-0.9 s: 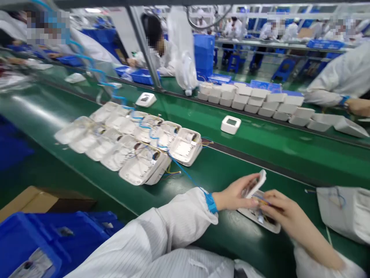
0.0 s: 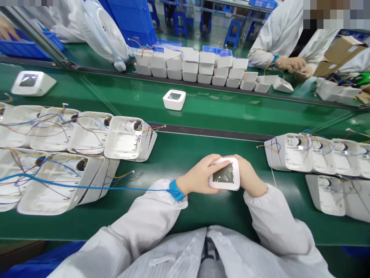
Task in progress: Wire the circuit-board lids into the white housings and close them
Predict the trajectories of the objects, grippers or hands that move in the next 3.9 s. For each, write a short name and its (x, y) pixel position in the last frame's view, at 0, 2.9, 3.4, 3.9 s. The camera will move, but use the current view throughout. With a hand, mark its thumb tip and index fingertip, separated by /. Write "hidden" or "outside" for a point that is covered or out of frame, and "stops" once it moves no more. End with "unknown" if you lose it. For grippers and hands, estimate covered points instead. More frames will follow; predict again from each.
white lid with display and circuit board: (225, 174) (218, 156) (213, 166) (214, 165)
white housing with wires: (225, 182) (217, 165) (212, 164) (214, 157)
left hand: (221, 188)/(231, 162) (204, 151)/(206, 144) (220, 174)/(213, 147) (218, 169)/(207, 143)

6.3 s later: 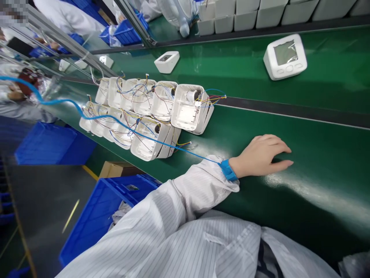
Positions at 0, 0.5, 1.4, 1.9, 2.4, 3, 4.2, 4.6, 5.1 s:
left hand: (291, 162)/(290, 155) (290, 163)/(289, 155) (279, 155)/(284, 153) (265, 133)/(270, 142) (265, 134)/(261, 157) (269, 133)/(270, 156) (267, 153)/(272, 164) (282, 149)/(277, 164) (285, 150)/(289, 138)

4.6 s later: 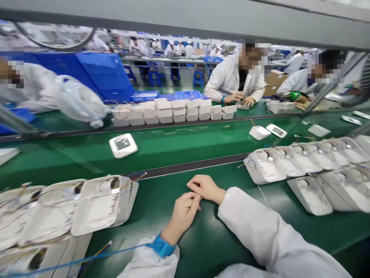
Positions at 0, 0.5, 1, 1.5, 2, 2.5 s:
left hand: (199, 197)/(202, 210) (200, 197)/(199, 187) (196, 193)/(195, 184) (195, 193)/(197, 185) (196, 193)/(196, 183) (198, 193)/(194, 182)
right hand: (188, 185)/(189, 188) (189, 184)/(192, 188) (191, 186)/(185, 183) (191, 185)/(186, 181) (192, 183)/(186, 179) (191, 184)/(186, 182)

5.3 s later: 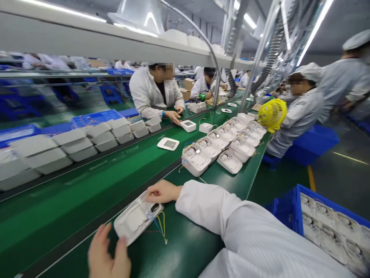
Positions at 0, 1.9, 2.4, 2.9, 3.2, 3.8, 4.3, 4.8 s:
white lid with display and circuit board: (168, 144) hidden hidden (121, 240) (106, 252) (115, 251) (116, 251) (118, 252)
white housing with wires: (138, 219) (160, 222) (161, 223) (154, 236) stops
right hand: (145, 202)/(149, 200) (181, 255)/(174, 266) (186, 253)/(186, 264) (139, 222)/(141, 220) (142, 220)/(138, 226) (138, 236)/(143, 234) (135, 234)/(142, 236) (134, 238)/(133, 219)

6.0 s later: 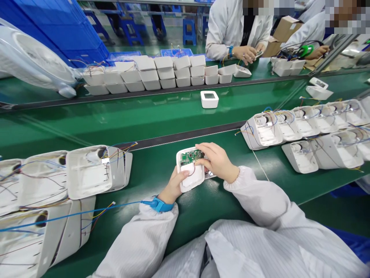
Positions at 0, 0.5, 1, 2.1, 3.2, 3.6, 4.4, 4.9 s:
white lid with display and circuit board: (190, 168) (194, 155) (188, 160) (185, 160) (187, 158) (190, 160) (191, 160) (199, 163)
left hand: (190, 171)/(198, 160) (185, 168)/(187, 151) (197, 178)/(188, 149) (190, 178)/(190, 154) (192, 174)/(193, 153) (194, 177)/(194, 153) (197, 177)/(193, 152) (205, 180)/(200, 152)
right hand: (194, 161)/(193, 146) (194, 164)/(193, 169) (202, 161)/(202, 161) (195, 163)/(196, 164) (195, 167)/(195, 165) (203, 172)/(201, 173) (205, 168)/(201, 171) (203, 163)/(202, 164)

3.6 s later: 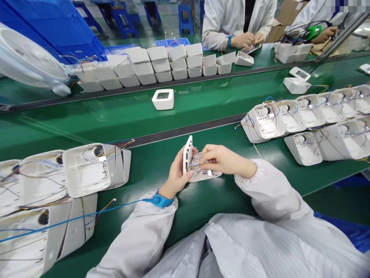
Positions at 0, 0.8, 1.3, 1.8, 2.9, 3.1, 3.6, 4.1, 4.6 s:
white lid with display and circuit board: (188, 155) (189, 155) (197, 159) (206, 165) (201, 167) (202, 168) (203, 170) (198, 164) (192, 153)
white housing with wires: (205, 168) (205, 167) (209, 168) (206, 171) (201, 156) (202, 157) (202, 159) (197, 152) (193, 144)
left hand: (192, 172)/(191, 149) (195, 173)/(191, 147) (204, 176)/(197, 147) (206, 184)/(208, 156) (194, 162)/(195, 153) (196, 163)/(196, 155) (199, 166)/(199, 155) (188, 157)/(193, 151) (185, 160)/(170, 139)
right hand: (201, 168)/(200, 169) (204, 163)/(199, 167) (202, 158)/(201, 159) (208, 144)/(204, 145) (201, 154)/(200, 143) (201, 151)/(201, 146) (200, 152)/(201, 152) (199, 150)/(199, 144) (198, 159)/(200, 147)

